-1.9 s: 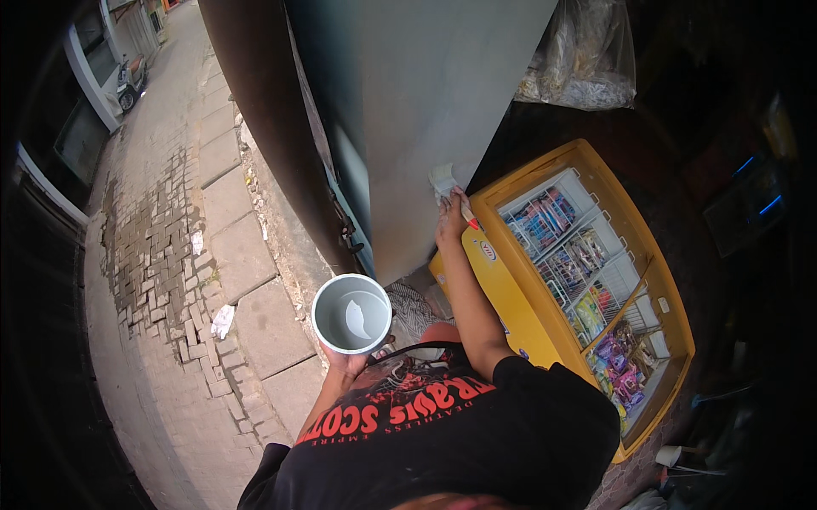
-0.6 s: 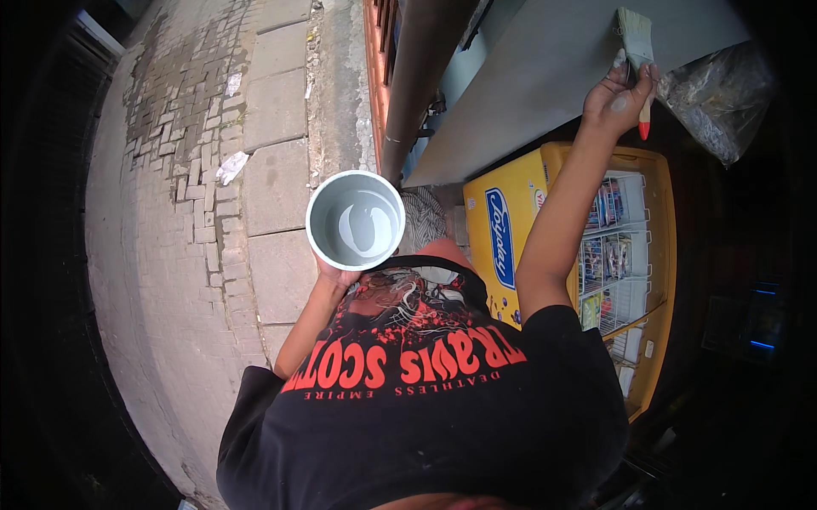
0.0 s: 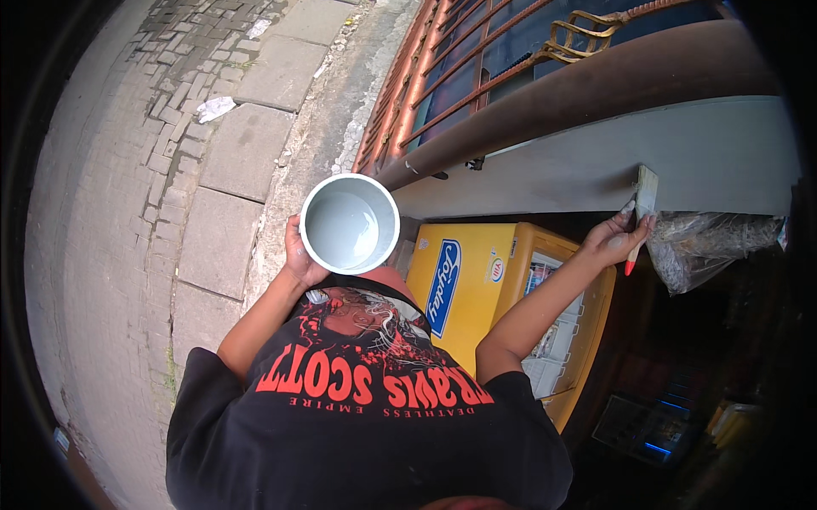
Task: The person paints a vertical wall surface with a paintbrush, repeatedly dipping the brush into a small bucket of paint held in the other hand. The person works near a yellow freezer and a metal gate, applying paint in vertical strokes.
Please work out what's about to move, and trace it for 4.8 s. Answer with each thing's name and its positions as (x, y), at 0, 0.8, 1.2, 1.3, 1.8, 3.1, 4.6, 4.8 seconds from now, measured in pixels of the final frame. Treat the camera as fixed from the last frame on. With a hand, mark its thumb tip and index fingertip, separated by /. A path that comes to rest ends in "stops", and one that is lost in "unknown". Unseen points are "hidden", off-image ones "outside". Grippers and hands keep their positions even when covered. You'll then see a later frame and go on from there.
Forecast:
small white paint bucket: (350, 224) (355, 240) (360, 241) (362, 241) (365, 233) (365, 231) (414, 242) (426, 248)
paintbrush with red-tipped handle: (642, 214) (629, 229) (521, 234) (563, 223) (524, 221) (497, 268) (550, 258) (573, 276)
left hand: (296, 212)/(339, 204) (305, 222)/(339, 212) (313, 221)/(349, 217) (315, 221)/(352, 218) (318, 213)/(358, 210) (319, 213)/(358, 210) (387, 239)/(429, 228) (406, 239)/(445, 234)
right hand: (639, 220)/(645, 214) (628, 232)/(634, 226) (529, 223)/(530, 219) (569, 221)/(571, 216) (530, 221)/(534, 220) (505, 266)/(504, 261) (556, 264)/(557, 249) (571, 286)/(575, 268)

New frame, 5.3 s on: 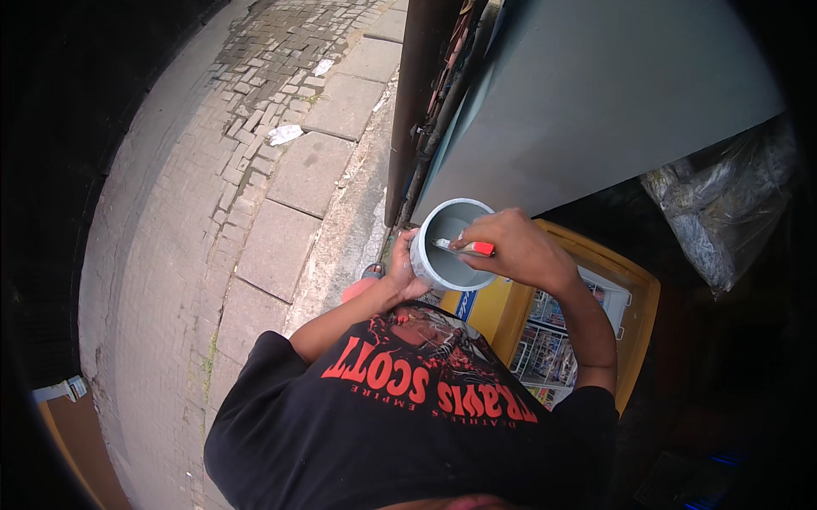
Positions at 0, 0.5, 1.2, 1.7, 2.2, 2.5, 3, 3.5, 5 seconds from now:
small white paint bucket: (453, 244) (470, 249) (482, 254) (461, 268) (461, 271) (467, 268) (481, 275) (482, 268) (470, 255)
paintbrush with red-tipped handle: (462, 246) (466, 247) (545, 252) (530, 281) (529, 288) (534, 287) (543, 287) (545, 274) (537, 262)
left hand: (414, 227)/(451, 230) (424, 226)/(459, 230) (435, 226)/(473, 230) (424, 240)/(461, 252) (424, 242)/(463, 254) (426, 241)/(465, 251) (436, 245)/(471, 252) (436, 240)/(471, 243) (430, 238)/(462, 238)
right hand: (470, 259)/(460, 245) (475, 255)/(462, 244) (556, 253)/(561, 241) (541, 280)/(543, 271) (537, 288)/(540, 278) (543, 287)/(547, 277) (556, 290)/(560, 280) (557, 277)/(566, 265) (546, 263)/(551, 254)

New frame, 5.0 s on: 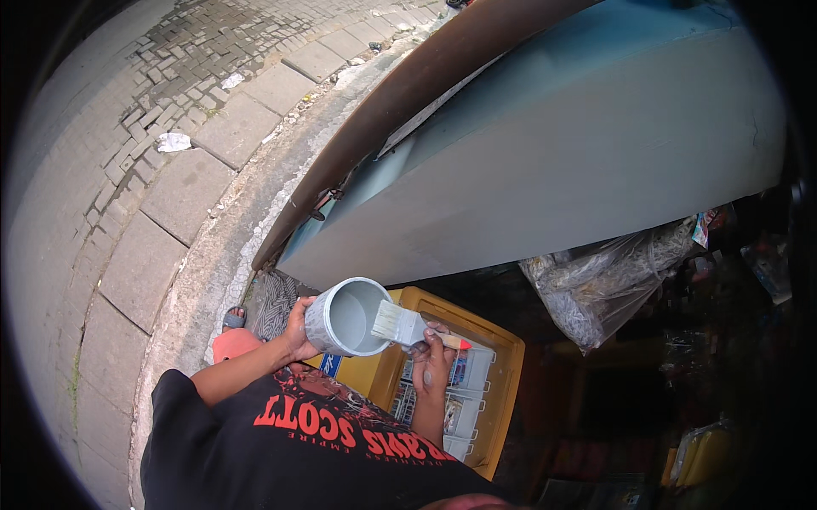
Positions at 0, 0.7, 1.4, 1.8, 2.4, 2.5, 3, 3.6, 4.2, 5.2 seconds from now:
small white paint bucket: (350, 317) (350, 301) (350, 282) (347, 275) (329, 265) (326, 268) (322, 283) (322, 292) (318, 297) (306, 300)
paintbrush with red-tipped handle: (419, 330) (417, 314) (413, 298) (412, 290) (394, 287) (393, 290) (387, 305) (391, 320) (388, 326) (381, 331)
left hand: (311, 297)/(342, 300) (311, 280)/(346, 286) (311, 261)/(344, 268) (309, 254)/(345, 264) (302, 250)/(339, 258) (301, 251)/(337, 259) (296, 262)/(333, 271) (289, 271)/(328, 281) (279, 275)/(323, 283) (273, 279)/(313, 287)
right hand: (427, 332)/(432, 323) (424, 315)/(427, 308) (420, 299)/(424, 294) (416, 290)/(419, 286) (400, 287)/(402, 282) (399, 290)/(402, 285) (394, 305)/(396, 300) (397, 320)/(400, 315) (397, 326)/(398, 318) (389, 331)/(392, 324)

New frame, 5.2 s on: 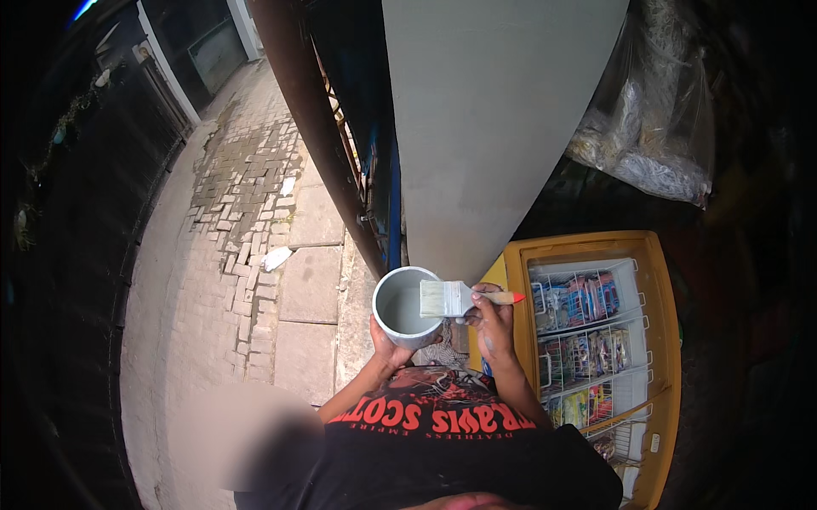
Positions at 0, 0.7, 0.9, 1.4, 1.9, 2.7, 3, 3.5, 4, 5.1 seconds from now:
small white paint bucket: (410, 306) (405, 310) (399, 305) (379, 292) (337, 284) (329, 281) (318, 282) (325, 281) (317, 281) (327, 286)
paintbrush with red-tipped handle: (468, 298) (467, 306) (468, 303) (461, 293) (472, 197) (496, 140) (469, 224) (500, 93) (460, 233) (471, 147)
left hand: (372, 304)/(413, 293) (374, 306)/(410, 296) (371, 304)/(407, 295) (349, 291)/(389, 283) (317, 276)/(354, 275) (307, 274)/(345, 270) (296, 276)/(333, 269) (303, 276)/(338, 269) (295, 279)/(331, 270) (299, 281)/(337, 274)
right hand: (475, 295)/(476, 287) (474, 305)/(475, 297) (473, 301)/(475, 293) (465, 292)/(470, 286) (468, 205)/(480, 210) (487, 144)/(507, 150) (470, 223)/(480, 229) (494, 97)/(509, 104) (461, 229)/(468, 235) (471, 144)/(483, 153)

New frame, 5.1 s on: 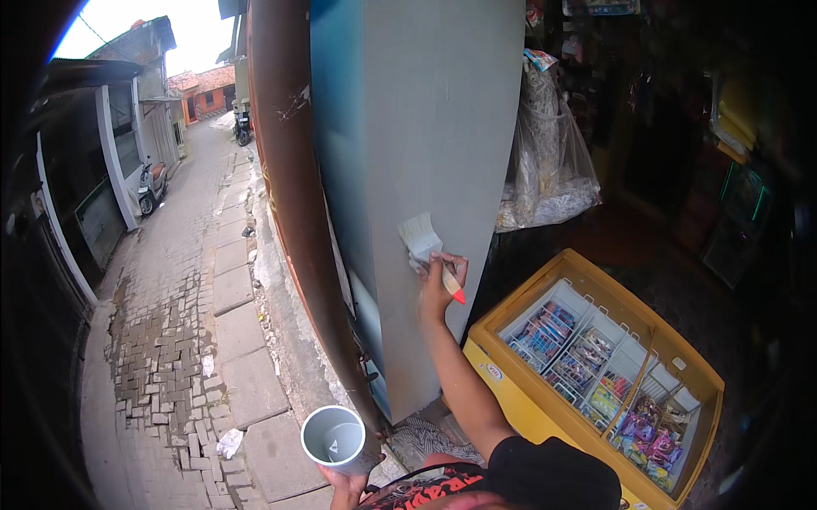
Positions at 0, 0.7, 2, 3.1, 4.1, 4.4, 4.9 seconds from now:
small white paint bucket: (340, 440) (343, 431) (337, 434) (330, 435) (317, 437) (311, 438) (316, 429)
paintbrush with red-tipped handle: (431, 252) hidden (419, 286) (474, 231) (500, 244) (451, 296) (461, 263)
left hand: (307, 448)/(343, 424) (314, 440)/(347, 416) (307, 444)/(333, 419) (303, 445)/(332, 418) (298, 436)/(328, 415) (293, 434)/(324, 414) (300, 424)/(331, 407)
right hand: (432, 249)/(442, 253) outside (428, 289)/(423, 286) (486, 237)/(479, 232) (487, 240)/(497, 238) (453, 295)/(460, 298) (458, 272)/(468, 274)

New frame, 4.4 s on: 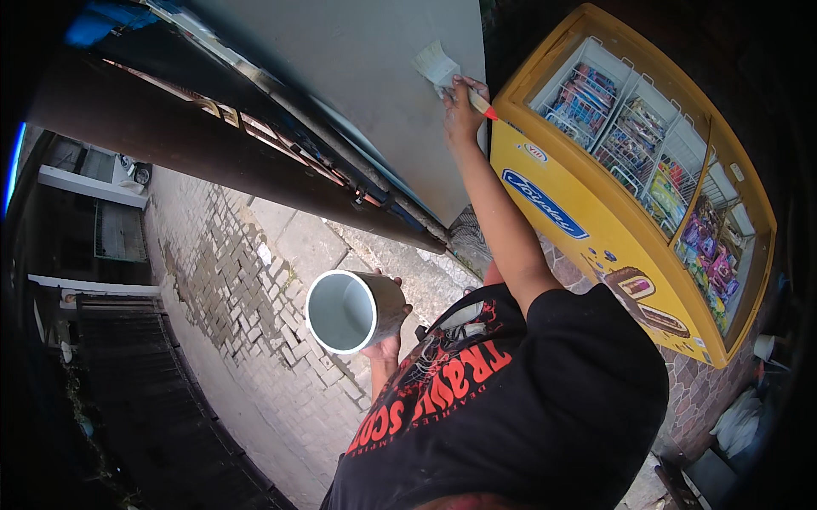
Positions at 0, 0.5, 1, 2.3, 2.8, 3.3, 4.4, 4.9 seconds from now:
small white paint bucket: (352, 311) (353, 298) (356, 312) (441, 287) (473, 278) (513, 264) (458, 272) (448, 279)
paintbrush with red-tipped handle: (453, 79) (445, 34) (450, 146) (567, 233) (552, 244) (522, 286) (498, 250) (497, 233)
left hand: (334, 316)/(355, 278) (336, 300)/(360, 266) (339, 315)/(359, 279) (418, 298)/(449, 256) (445, 287)/(478, 252) (465, 285)/(495, 257) (422, 295)/(450, 250) (416, 306)/(440, 261)
right hand: (454, 78)/(466, 79) (444, 47)/(461, 46) (448, 146)/(457, 148) (567, 228)/(571, 226) (554, 245)/(551, 226) (533, 290)/(518, 284) (499, 261)/(485, 240) (494, 226)/(485, 215)

